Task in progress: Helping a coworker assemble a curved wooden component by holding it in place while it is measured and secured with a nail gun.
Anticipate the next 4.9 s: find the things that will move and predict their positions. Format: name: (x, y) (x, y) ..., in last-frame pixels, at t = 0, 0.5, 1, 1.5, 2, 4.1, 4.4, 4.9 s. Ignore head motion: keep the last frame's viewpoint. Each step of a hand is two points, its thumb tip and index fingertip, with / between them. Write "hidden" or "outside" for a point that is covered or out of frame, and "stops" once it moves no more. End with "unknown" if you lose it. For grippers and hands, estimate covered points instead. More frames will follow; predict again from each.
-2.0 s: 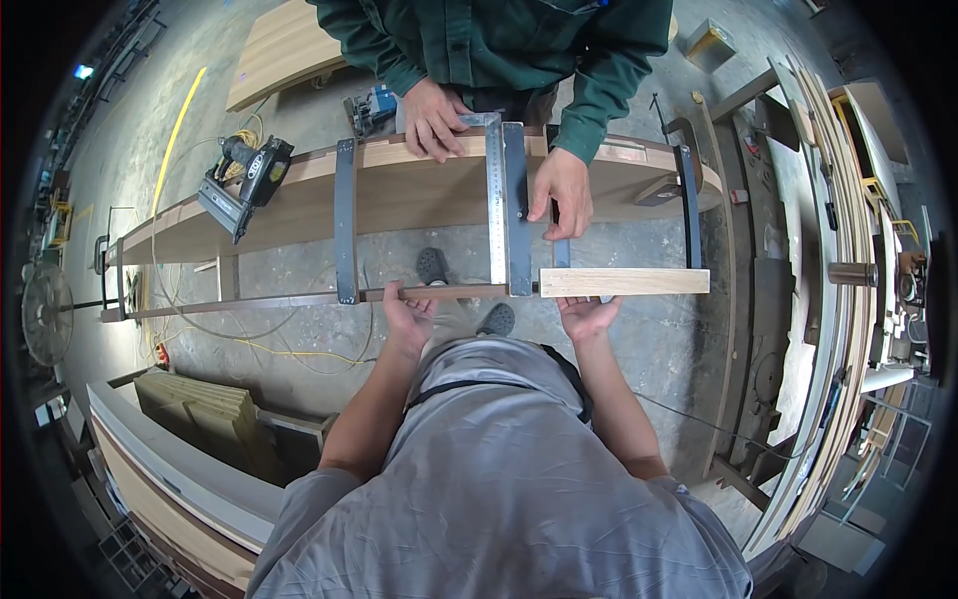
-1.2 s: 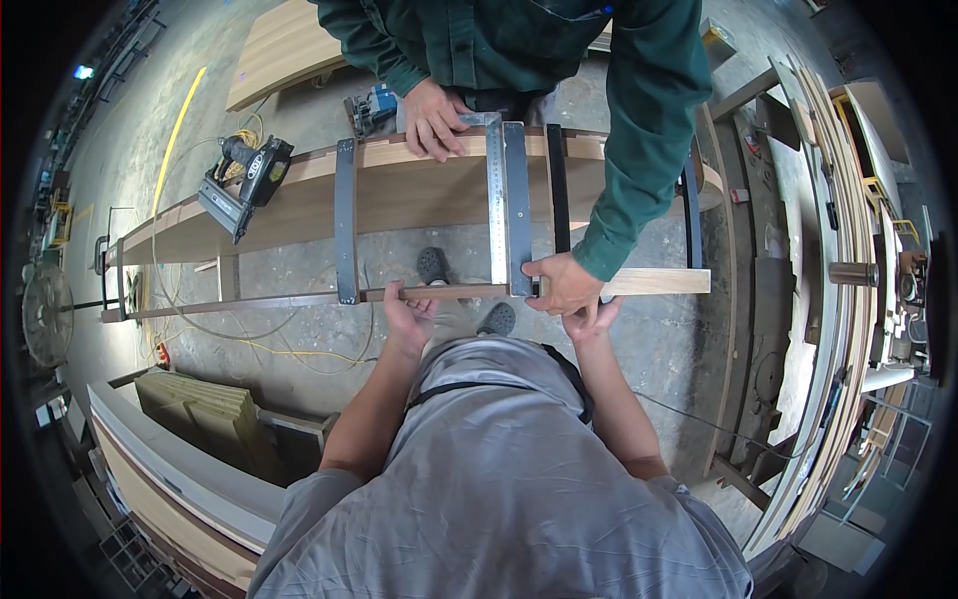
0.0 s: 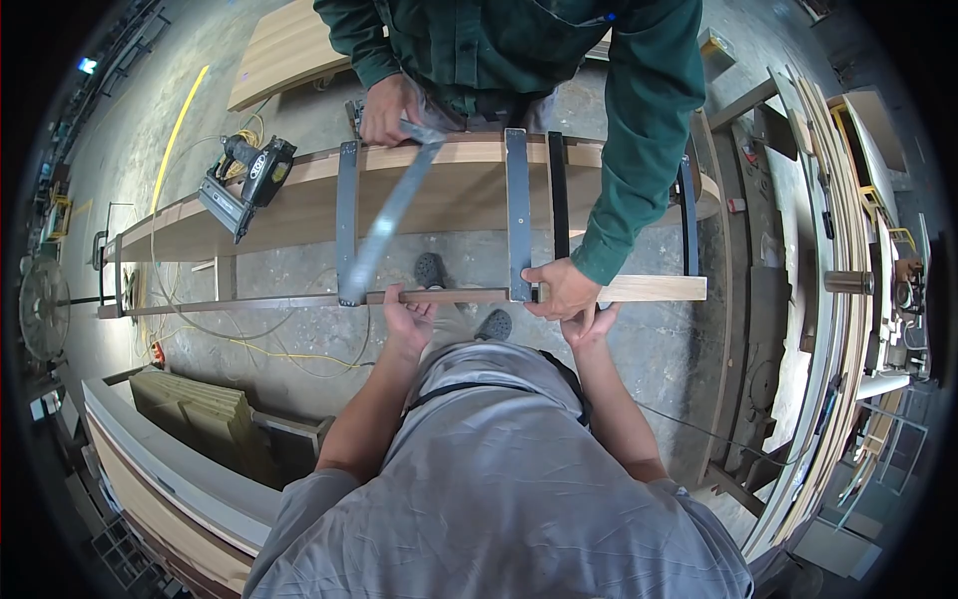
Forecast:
left hand: (399, 283)/(412, 287) (399, 283)/(411, 287) (401, 283)/(415, 287) (405, 283)/(415, 288) (379, 285)/(412, 277) stops

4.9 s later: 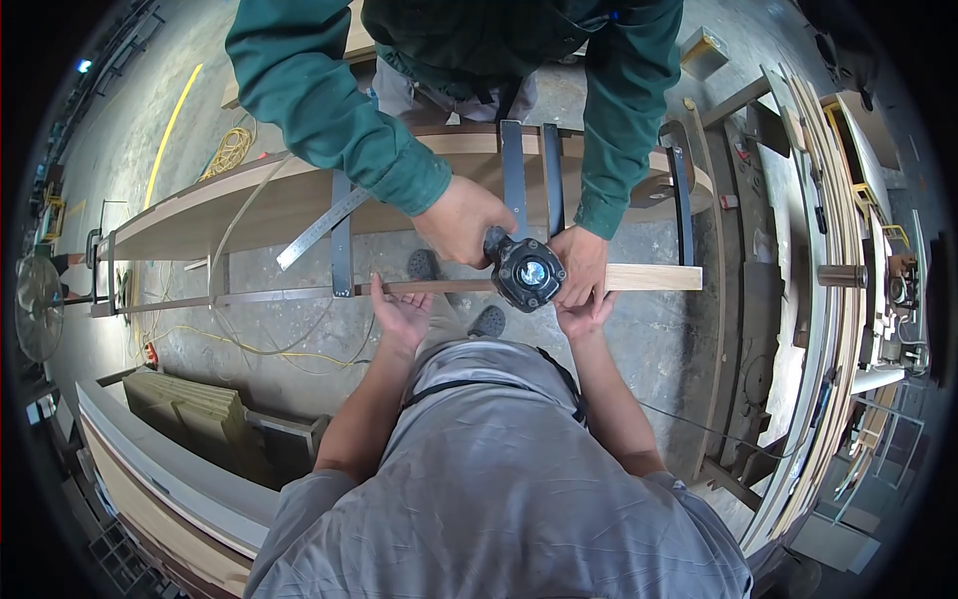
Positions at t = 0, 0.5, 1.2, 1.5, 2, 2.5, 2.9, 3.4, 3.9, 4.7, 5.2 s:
left hand: (374, 276)/(403, 276) (374, 276)/(403, 277) (375, 276)/(403, 277) (373, 276)/(407, 278) (375, 277)/(404, 278) (379, 279)/(407, 279) (347, 299)/(371, 286) (341, 293)/(359, 285) (340, 287)/(364, 280) (318, 291)/(340, 281) (303, 285)/(330, 282)
right hand: (623, 284)/(585, 255) (625, 283)/(586, 255) (621, 282)/(584, 254) (620, 282)/(585, 254) (622, 284)/(583, 266) (623, 285)/(581, 273) (622, 283)/(580, 272) (623, 285)/(582, 271) (623, 283)/(583, 271) (621, 284)/(585, 271) (598, 290)/(571, 278)

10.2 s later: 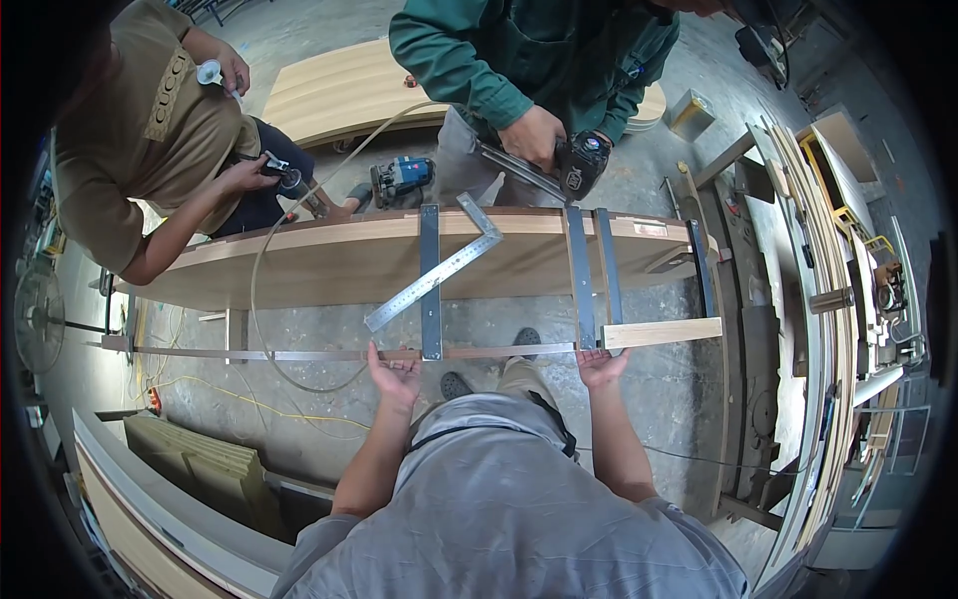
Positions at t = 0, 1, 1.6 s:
right hand: (637, 342)/(600, 332) (637, 340)/(601, 332) (456, 390)/(437, 352)

